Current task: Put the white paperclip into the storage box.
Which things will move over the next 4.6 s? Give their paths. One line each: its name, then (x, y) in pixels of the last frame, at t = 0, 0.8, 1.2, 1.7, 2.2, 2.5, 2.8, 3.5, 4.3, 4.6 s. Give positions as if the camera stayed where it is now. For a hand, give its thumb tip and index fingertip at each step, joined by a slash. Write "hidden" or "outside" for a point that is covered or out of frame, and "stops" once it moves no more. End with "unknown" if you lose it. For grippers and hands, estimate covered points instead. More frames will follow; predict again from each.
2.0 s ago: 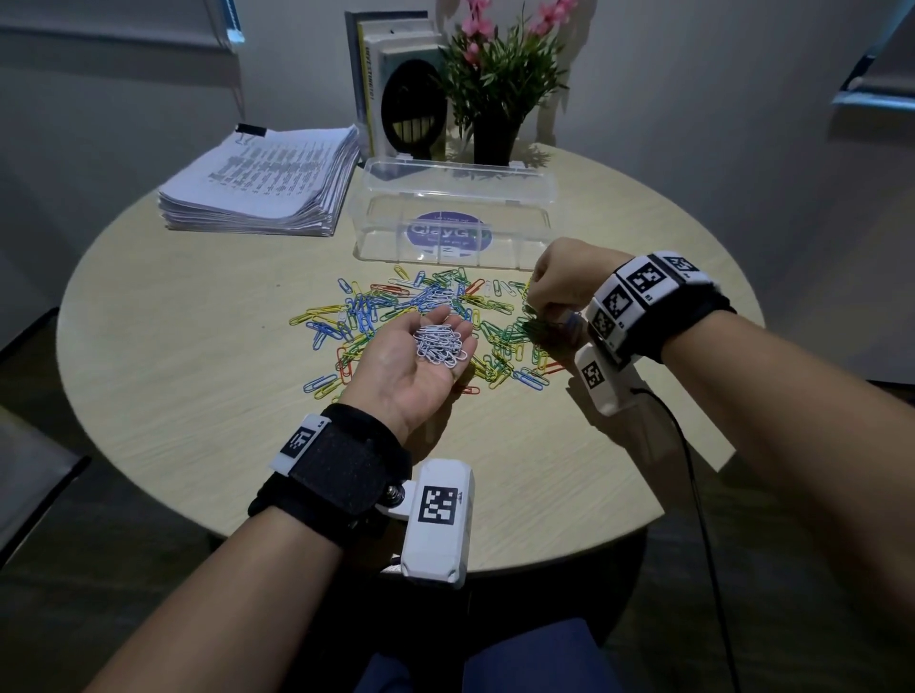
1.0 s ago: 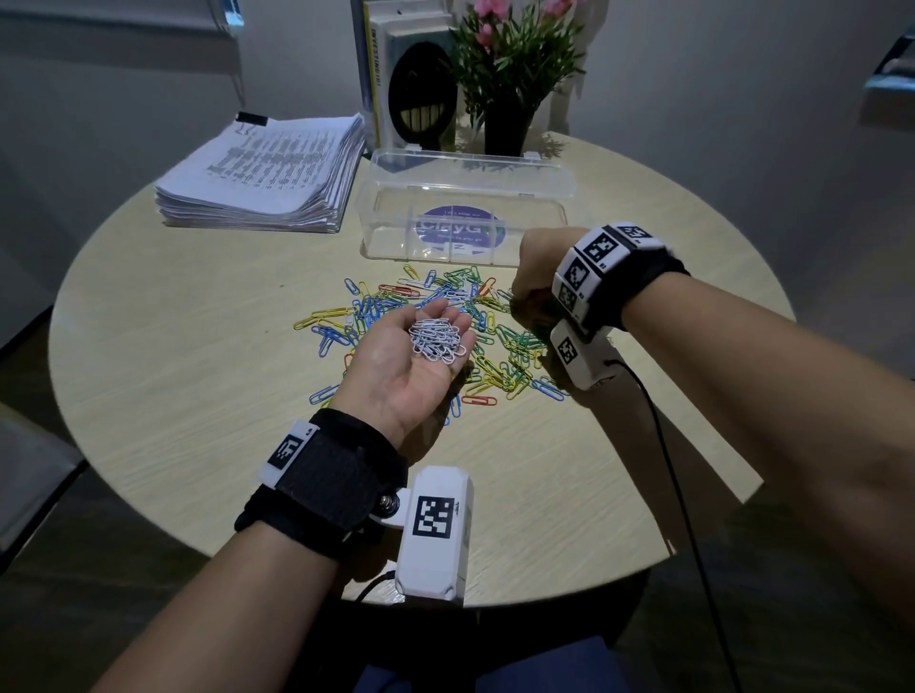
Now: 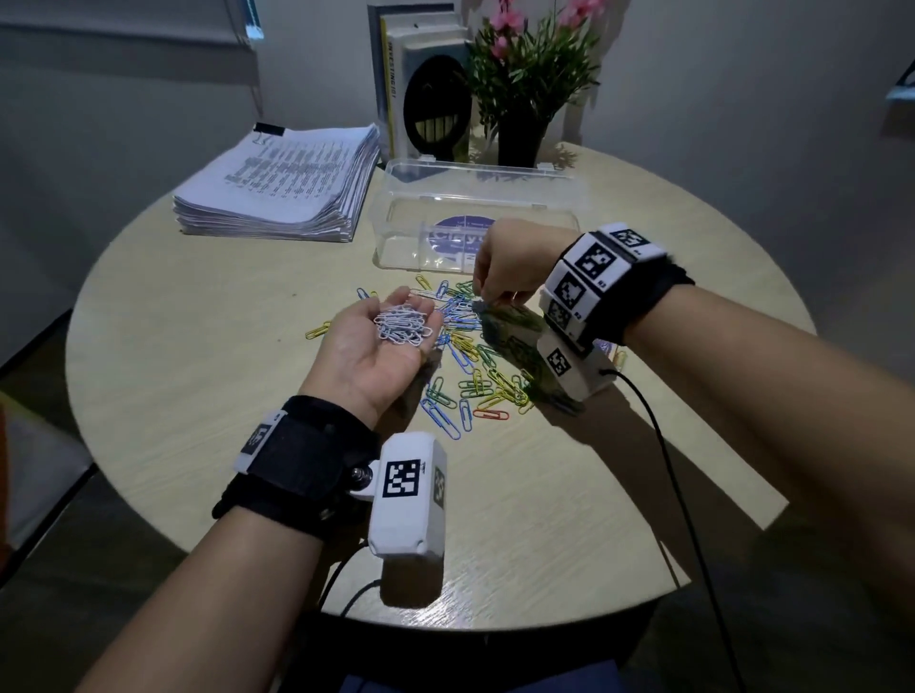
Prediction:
bunch of white paperclips: (403, 326) (388, 307) stops
left hand: (385, 299)/(413, 287) (373, 281)/(399, 269) (368, 285)/(396, 273) stops
right hand: (491, 293)/(484, 293) (458, 314)/(454, 303) (454, 298)/(458, 295) (456, 307)/(457, 302) (389, 277)/(395, 275) (478, 274)/(466, 279) (467, 305)/(466, 298) (499, 298)/(500, 288) (486, 303)/(489, 297) (481, 308)/(487, 308)

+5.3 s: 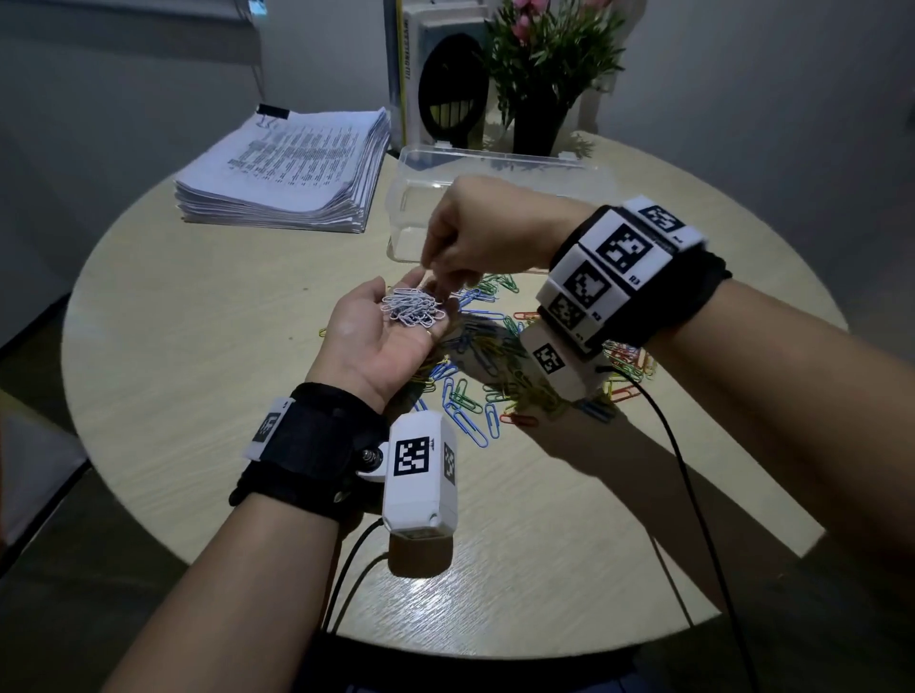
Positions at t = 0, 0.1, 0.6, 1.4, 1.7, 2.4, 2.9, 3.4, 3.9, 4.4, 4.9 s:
bunch of white paperclips: (412, 307) (413, 305) (431, 300) (415, 300) (406, 299) (409, 299) (410, 298) (414, 301) (412, 302) (406, 300) (389, 294)
left hand: (390, 277)/(430, 264) (392, 278)/(430, 269) (414, 274)/(448, 261) (395, 271)/(432, 261) (385, 271)/(422, 259) (390, 273)/(426, 261) (388, 273)/(426, 261) (394, 274)/(430, 263) (394, 276)/(429, 264) (384, 276)/(414, 263) (366, 273)/(395, 257)
right hand: (438, 264)/(429, 270) (482, 252)/(470, 258) (562, 300)/(562, 304) (551, 319)/(557, 311) (536, 285)/(528, 286) (531, 284)/(519, 287) (515, 283)/(500, 283) (521, 296)/(525, 290) (517, 287)/(516, 286) (450, 243)/(441, 250) (481, 279)/(491, 277)

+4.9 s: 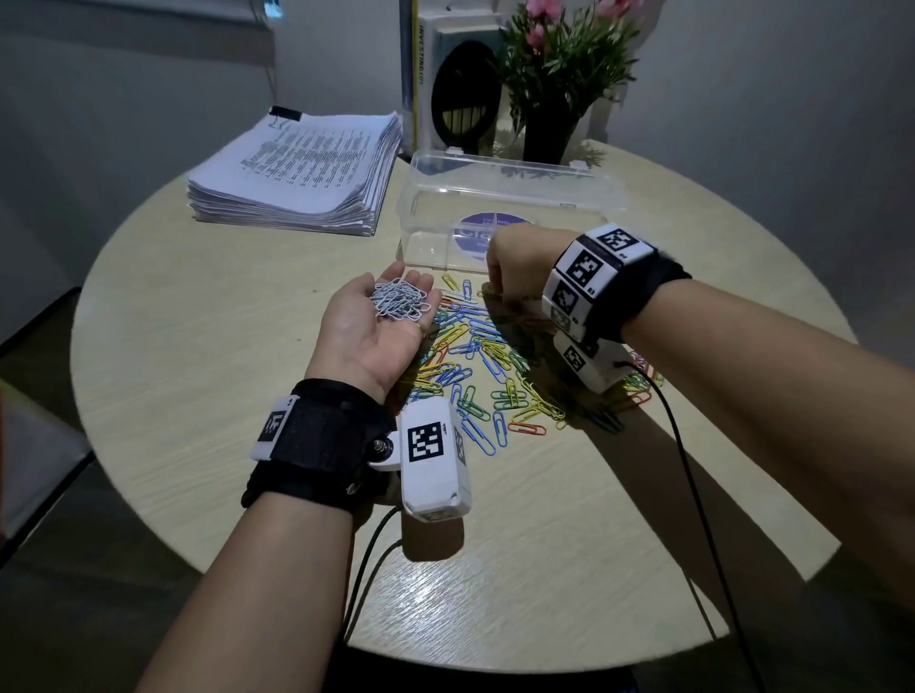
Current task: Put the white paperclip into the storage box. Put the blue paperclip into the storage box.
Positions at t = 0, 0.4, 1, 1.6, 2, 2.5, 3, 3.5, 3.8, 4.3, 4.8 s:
bunch of white paperclips: (399, 299) (402, 301) (399, 303) (416, 282) (400, 214) (421, 236) (440, 258) stops
bunch of blue paperclips: hidden hidden hidden hidden hidden hidden hidden hidden hidden (435, 303) (416, 297)
left hand: (376, 276)/(407, 262) (377, 279)/(410, 265) (377, 278)/(409, 265) (404, 251)/(433, 249) (399, 191)/(411, 182) (448, 194)/(454, 181) (458, 172)/(456, 185) (410, 226)/(416, 229) (409, 241)/(416, 248) (424, 268)/(448, 277) (408, 263)/(424, 267)
right hand: (491, 286)/(500, 283) (472, 281)/(475, 282) (465, 289)/(471, 287) (555, 223)/(547, 205) (586, 246)/(584, 248) (590, 255)/(590, 256) (579, 249)/(581, 236) (493, 331)/(499, 320) (497, 326)/(496, 320) (476, 279)/(473, 280) (485, 313)/(495, 311)

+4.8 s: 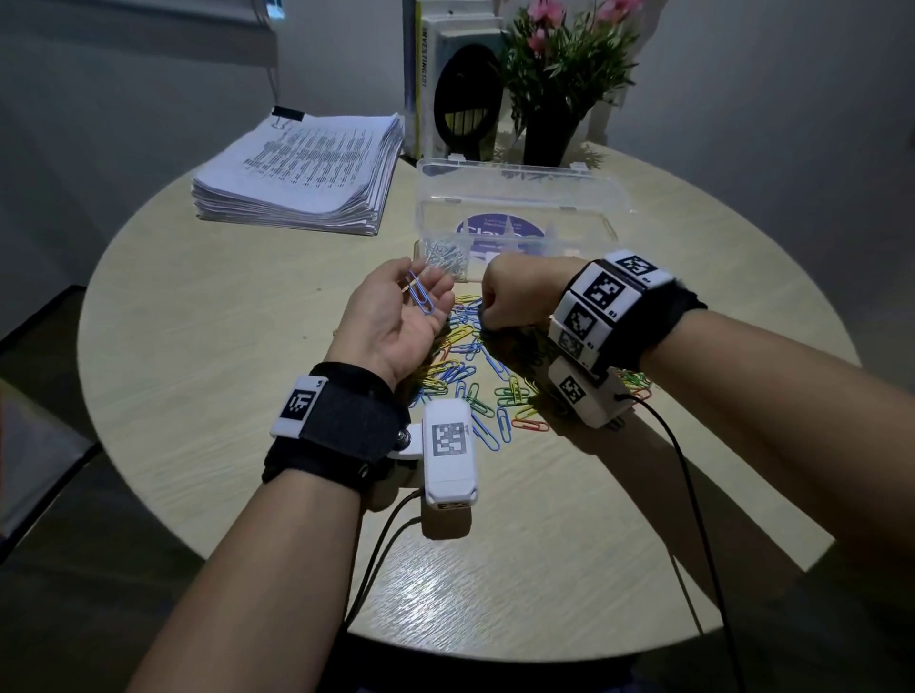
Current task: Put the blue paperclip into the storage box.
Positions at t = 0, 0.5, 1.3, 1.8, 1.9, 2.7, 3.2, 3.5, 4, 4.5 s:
left hand: (412, 262)/(429, 266) (402, 261)/(418, 265) (400, 259)/(416, 264) (391, 271)/(423, 267) (407, 275)/(423, 267) (404, 287)/(411, 259) (400, 284)/(408, 266) (405, 278)/(417, 267) (396, 271)/(418, 267) (391, 269)/(417, 267)
right hand: (488, 312)/(498, 310) (481, 311)/(492, 305) (481, 317)/(481, 309) (463, 267)/(452, 267) (471, 283)/(463, 285) (487, 288)/(487, 290) (469, 344)/(460, 337) (462, 316)/(468, 317) (458, 290)/(454, 291) (495, 349)/(509, 337)

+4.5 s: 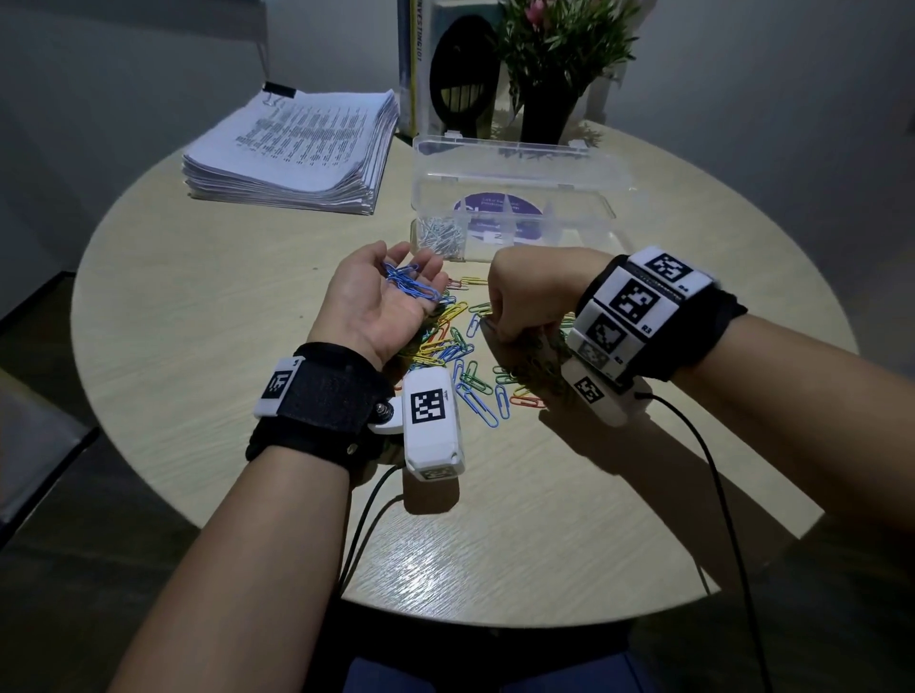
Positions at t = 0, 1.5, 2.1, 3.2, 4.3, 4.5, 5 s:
right hand: (493, 327)/(508, 315) (468, 310)/(472, 306) (469, 312)/(461, 303) (464, 264)/(448, 258) (458, 357)/(461, 356) (466, 334)/(465, 331) (443, 264)/(430, 253)

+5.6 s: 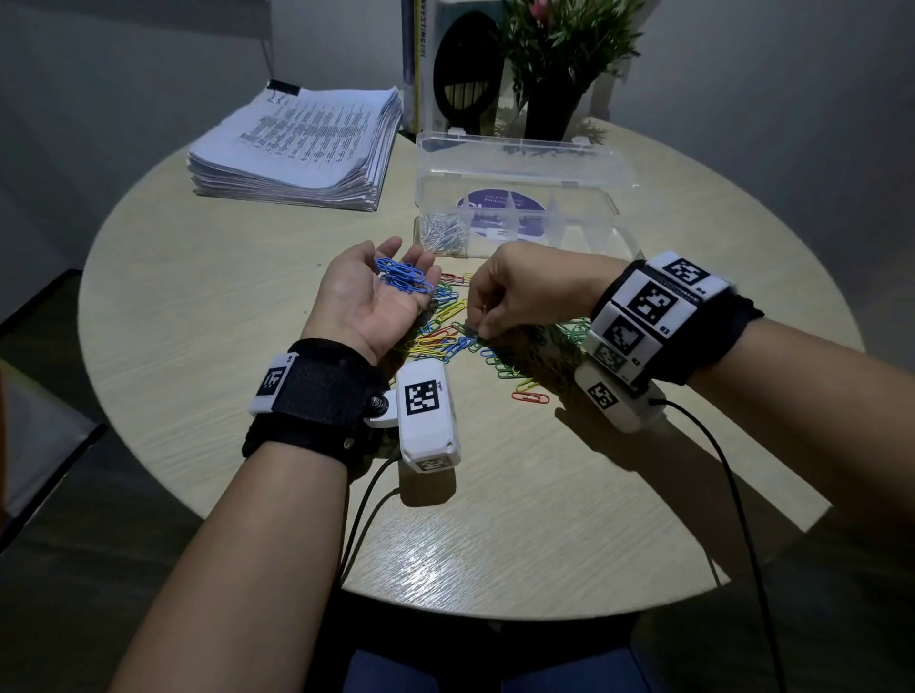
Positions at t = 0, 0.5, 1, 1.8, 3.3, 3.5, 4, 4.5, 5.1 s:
bunch of blue paperclips: (403, 276) (403, 276) (403, 275) (422, 279) (426, 280) (425, 280) (424, 278) (424, 280) (435, 282)
left hand: (379, 248)/(405, 240) (378, 247)/(409, 240) (377, 246)/(408, 239) (405, 244)/(432, 246) (405, 241)/(434, 245) (404, 241)/(435, 244) (403, 241)/(434, 244) (402, 243)/(433, 247) (412, 243)/(442, 244)
right hand: (481, 333)/(470, 328) (460, 329)/(454, 329) (482, 338)/(464, 332) (447, 261)/(433, 262) (530, 306)/(535, 304) (529, 303)/(537, 305) (525, 283)/(535, 275) (532, 286)/(533, 285) (463, 251)/(456, 245)

